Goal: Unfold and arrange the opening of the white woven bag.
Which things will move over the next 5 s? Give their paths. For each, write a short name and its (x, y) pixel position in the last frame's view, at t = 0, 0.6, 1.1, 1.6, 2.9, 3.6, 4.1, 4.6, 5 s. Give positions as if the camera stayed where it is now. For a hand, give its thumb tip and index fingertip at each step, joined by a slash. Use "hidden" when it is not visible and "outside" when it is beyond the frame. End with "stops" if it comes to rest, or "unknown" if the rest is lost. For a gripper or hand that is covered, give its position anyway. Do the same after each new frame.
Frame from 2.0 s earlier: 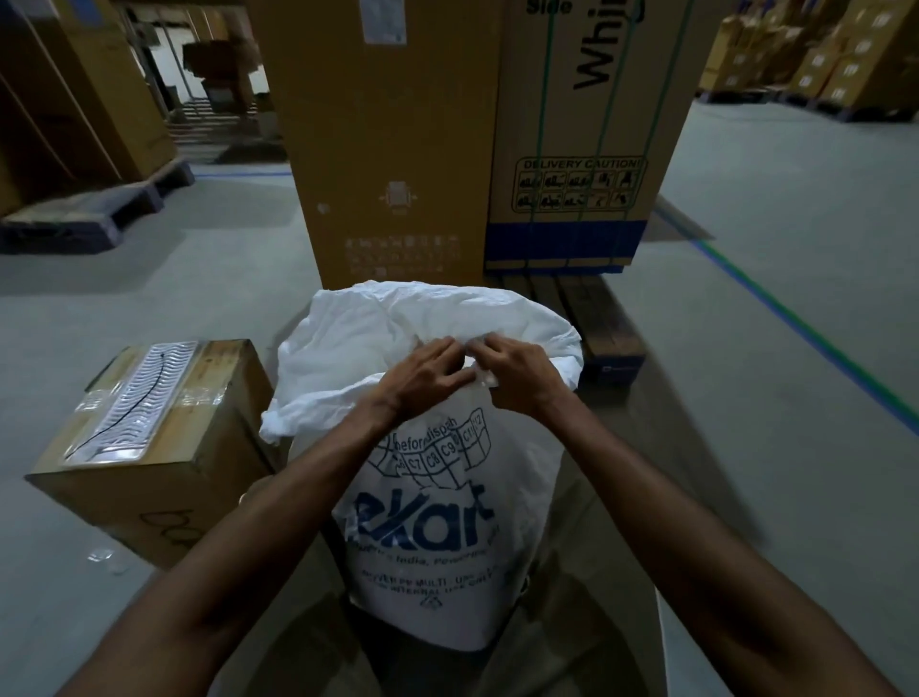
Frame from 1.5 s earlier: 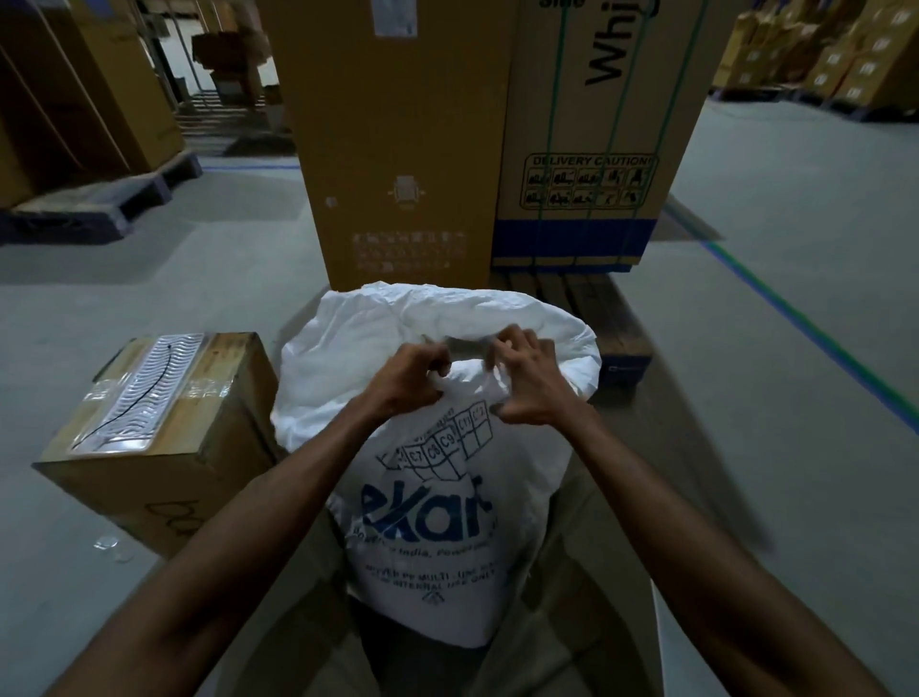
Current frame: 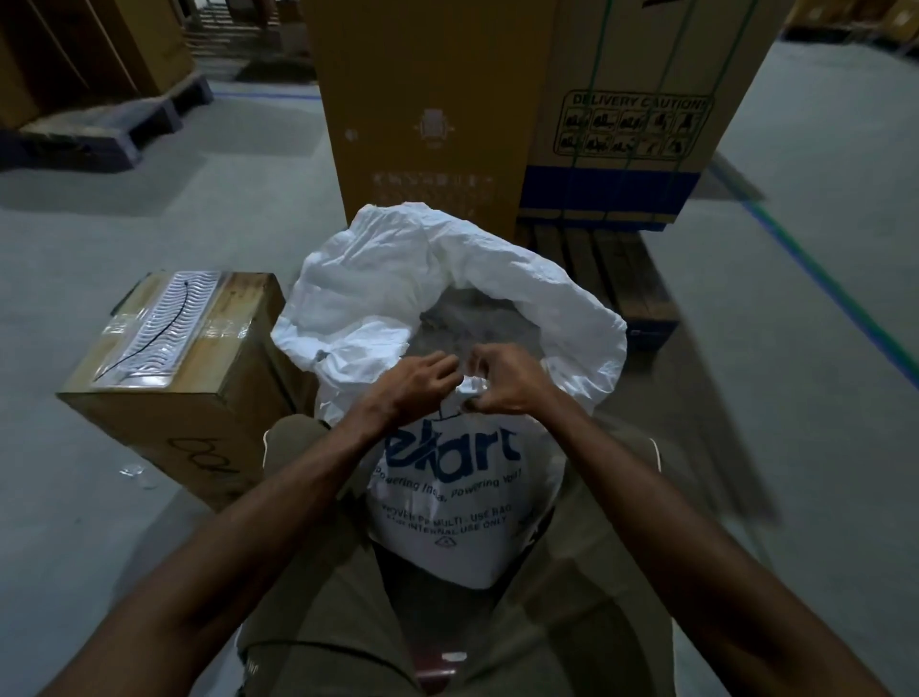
white woven ekart bag: (448, 385) (456, 397) (447, 392) (451, 391) (450, 393) (441, 390) (443, 393) (450, 387) (460, 400)
left hand: (435, 384)/(448, 385) (379, 374)/(380, 367) (344, 340)/(369, 346) (315, 367)/(342, 361) (340, 368)/(329, 357) (306, 335)/(320, 338) (350, 363)/(301, 330) (344, 360)/(338, 362) (362, 337)/(350, 316)
right hand: (461, 404)/(473, 374) (476, 412)/(468, 400) (410, 403)/(413, 382) (360, 416)/(380, 388) (358, 363)/(328, 313) (344, 320)/(300, 274) (360, 326)/(346, 311) (390, 327)/(355, 291) (393, 331)/(382, 305)

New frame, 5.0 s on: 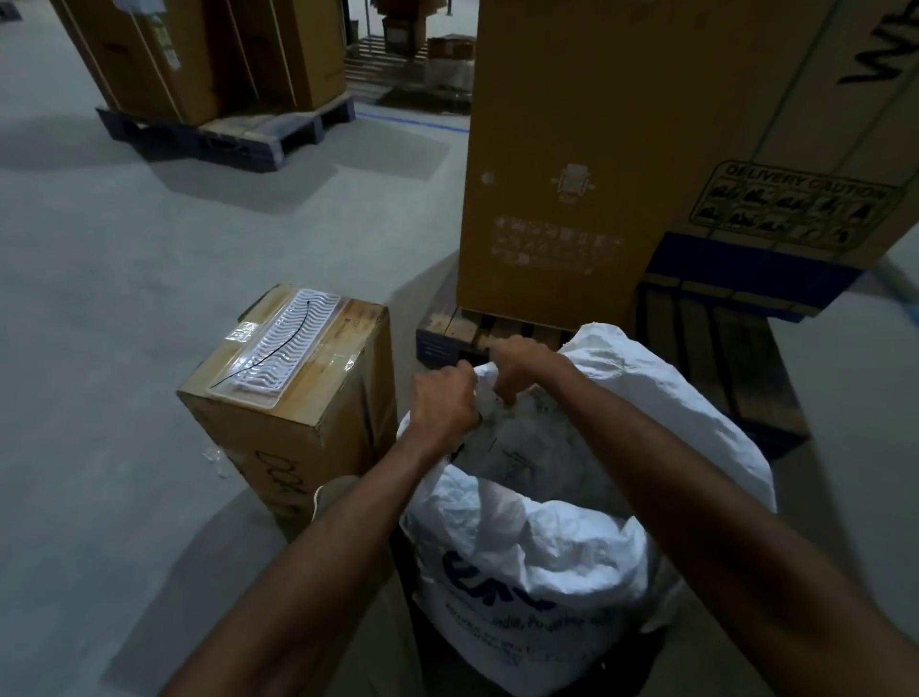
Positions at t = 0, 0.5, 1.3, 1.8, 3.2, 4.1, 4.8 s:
white woven ekart bag: (567, 503) (561, 504) (551, 485) (551, 477) (535, 487) (539, 480) (549, 484)
left hand: (472, 404)/(464, 378) (490, 406)/(476, 347) (539, 377)/(534, 348) (544, 389)/(564, 331) (594, 412)/(588, 390) (624, 434)/(630, 398) (654, 433)/(654, 427)
right hand: (507, 405)/(499, 371) (529, 393)/(534, 364) (564, 388)/(566, 371) (586, 390)/(589, 374) (617, 434)/(635, 406) (620, 454)/(640, 431) (652, 470)/(667, 445)

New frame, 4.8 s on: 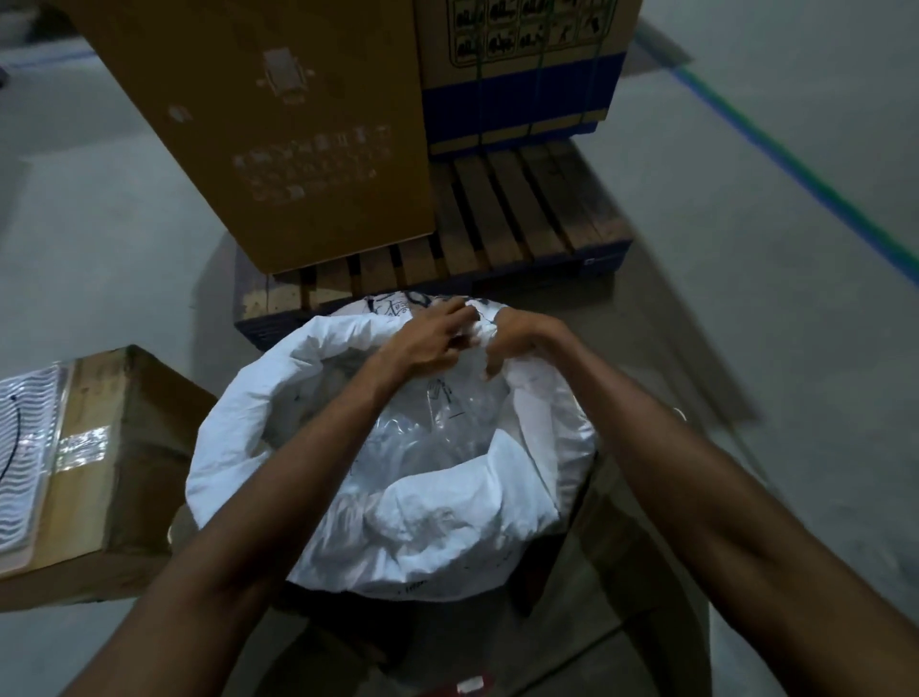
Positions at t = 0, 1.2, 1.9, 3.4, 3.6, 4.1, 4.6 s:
white woven ekart bag: (398, 448) (393, 446) (385, 445) (380, 442) (388, 449) (394, 435) (391, 432)
left hand: (473, 342)/(471, 334) (472, 304)/(461, 300) (477, 350)/(490, 319) (515, 356)/(530, 336) (535, 357)/(540, 297) (466, 421)/(471, 401) (475, 451)/(459, 414)
right hand: (482, 382)/(492, 343) (500, 356)/(527, 331) (495, 382)/(496, 356) (526, 396)/(543, 389) (556, 387)/(547, 385) (515, 349)/(521, 368) (532, 370)/(488, 379)

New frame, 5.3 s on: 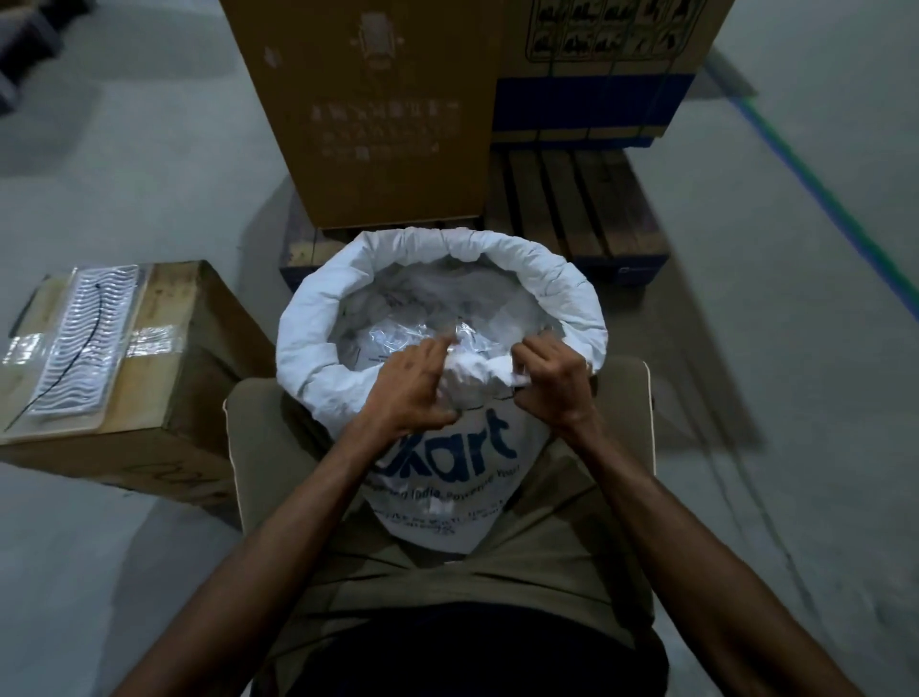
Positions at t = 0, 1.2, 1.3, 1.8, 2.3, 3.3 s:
left hand: (460, 411)/(459, 344) (439, 427)/(441, 415) (441, 427)/(440, 416) (414, 439)/(423, 424) (441, 449)/(429, 406) (356, 414)/(379, 410)
right hand: (535, 385)/(524, 373) (476, 435)/(461, 392) (478, 430)/(474, 403) (456, 450)/(459, 414) (457, 454)/(460, 440) (432, 472)/(447, 436)

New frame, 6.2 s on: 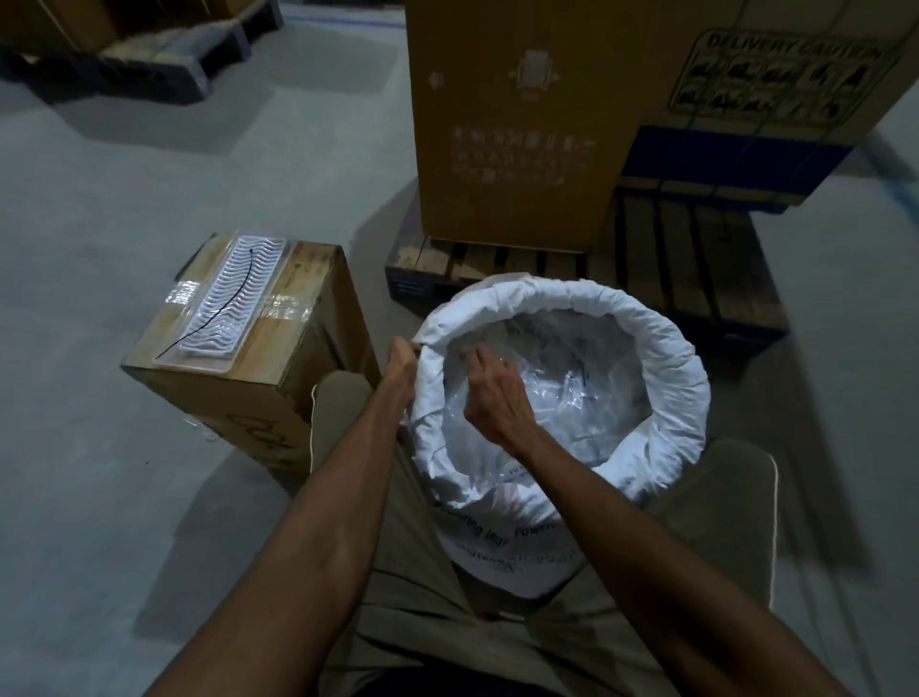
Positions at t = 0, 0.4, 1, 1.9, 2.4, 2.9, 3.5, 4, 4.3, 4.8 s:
white woven ekart bag: hidden (554, 423) (549, 416) (548, 420) (541, 412) (532, 406) (532, 410) (532, 404) stops

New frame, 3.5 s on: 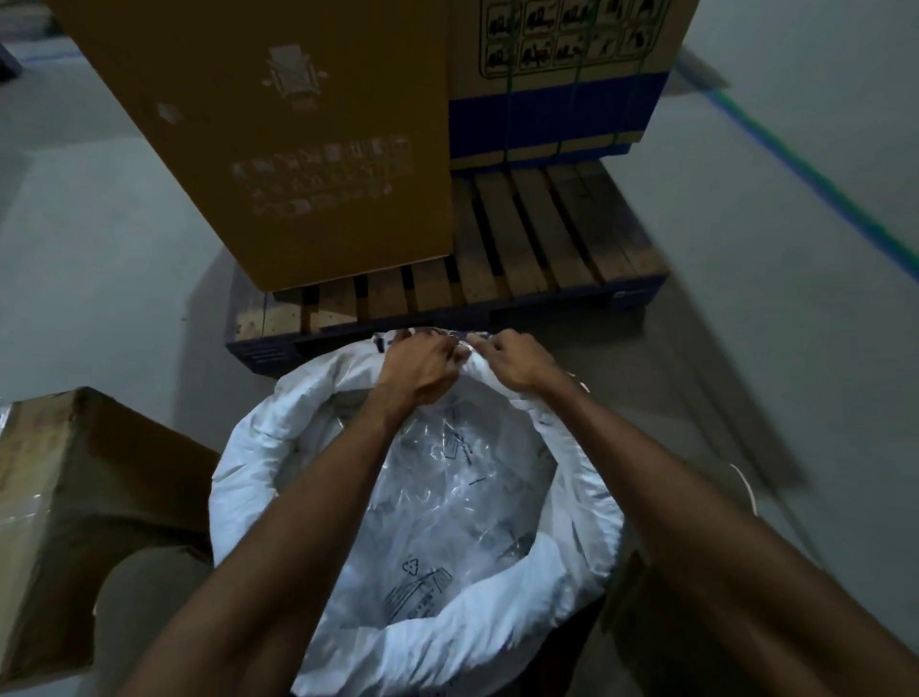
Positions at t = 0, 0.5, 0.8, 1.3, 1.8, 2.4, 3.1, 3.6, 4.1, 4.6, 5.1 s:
white woven ekart bag: (419, 514) (415, 509) (409, 511) (408, 511) (406, 508) (414, 512) (403, 509) (399, 508) (400, 507) (406, 513) (411, 514)
left hand: (458, 345)/(450, 357) (513, 366)/(519, 355) (512, 348)/(497, 364) (563, 401)/(563, 373) (564, 407)/(547, 360) (558, 540)/(532, 527) (552, 599)/(525, 559) (539, 607)/(505, 556) (489, 599)/(493, 591) (502, 605)/(496, 594) (473, 654)/(450, 603)
right hand: (472, 334)/(476, 367) (531, 334)/(530, 368) (546, 356)/(559, 379) (589, 364)/(555, 393) (594, 405)/(568, 434) (573, 497)/(561, 509) (581, 507)/(553, 498) (550, 544)/(548, 528) (569, 581)/(537, 544) (555, 605)/(520, 551) (542, 595)/(523, 573)

